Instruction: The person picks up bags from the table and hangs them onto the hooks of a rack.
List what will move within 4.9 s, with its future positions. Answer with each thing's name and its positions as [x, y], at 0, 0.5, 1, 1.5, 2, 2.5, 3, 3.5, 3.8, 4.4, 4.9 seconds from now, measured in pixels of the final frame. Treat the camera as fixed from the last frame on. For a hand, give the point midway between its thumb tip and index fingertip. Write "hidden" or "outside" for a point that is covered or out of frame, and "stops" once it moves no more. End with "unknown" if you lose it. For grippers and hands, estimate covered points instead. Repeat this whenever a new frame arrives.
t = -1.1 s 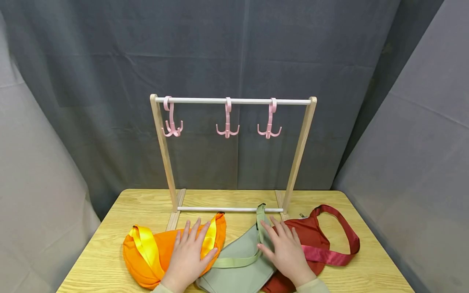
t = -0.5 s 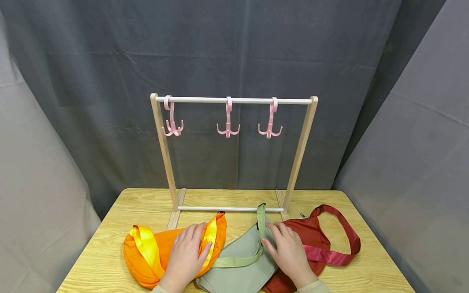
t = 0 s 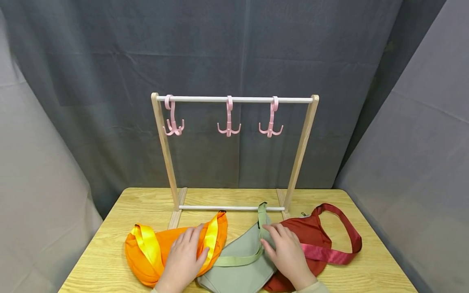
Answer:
left hand: [215, 233] [209, 244] [204, 252] [204, 262] [201, 269] [199, 273] [199, 273] [198, 273] [196, 273] [198, 270] [202, 270]
right hand: [267, 231] [258, 234] [252, 232] [246, 230] [237, 236] [232, 239] [229, 244] [222, 253] [219, 257] [212, 260] [208, 262]

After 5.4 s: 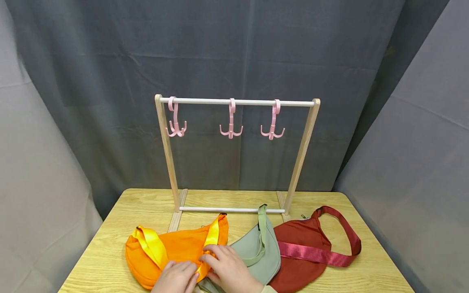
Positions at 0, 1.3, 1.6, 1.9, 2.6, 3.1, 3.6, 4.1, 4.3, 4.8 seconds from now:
orange shoulder bag: [177, 253] [179, 250] [180, 250] [181, 251] [184, 256] [185, 258] [186, 258] [187, 260] stops
left hand: [206, 271] [205, 255] [204, 255] [202, 258] [198, 253] [198, 253] [199, 250] [199, 246] stops
right hand: [211, 263] [215, 254] [216, 252] [217, 252] [218, 248] [219, 247] [219, 244] [220, 241] stops

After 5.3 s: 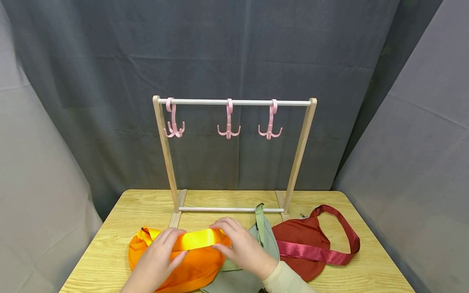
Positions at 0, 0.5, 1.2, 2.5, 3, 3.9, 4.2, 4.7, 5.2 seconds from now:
left hand: [195, 240] [195, 236] [192, 228] [192, 223] [192, 219] [192, 211] [192, 209] [191, 206] [191, 201]
right hand: [219, 235] [217, 231] [215, 223] [217, 217] [217, 213] [218, 206] [218, 204] [216, 201] [215, 195]

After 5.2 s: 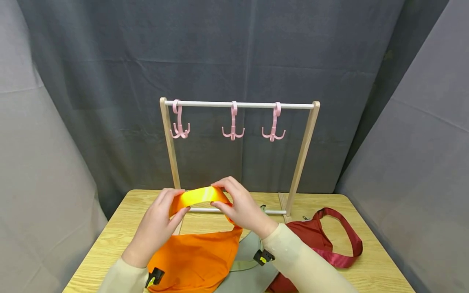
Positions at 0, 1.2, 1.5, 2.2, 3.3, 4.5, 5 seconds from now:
left hand: [195, 200] [195, 192] [195, 189] [195, 186] [196, 176] [194, 168] [191, 165]
right hand: [219, 195] [218, 188] [219, 187] [219, 184] [221, 175] [220, 167] [222, 165]

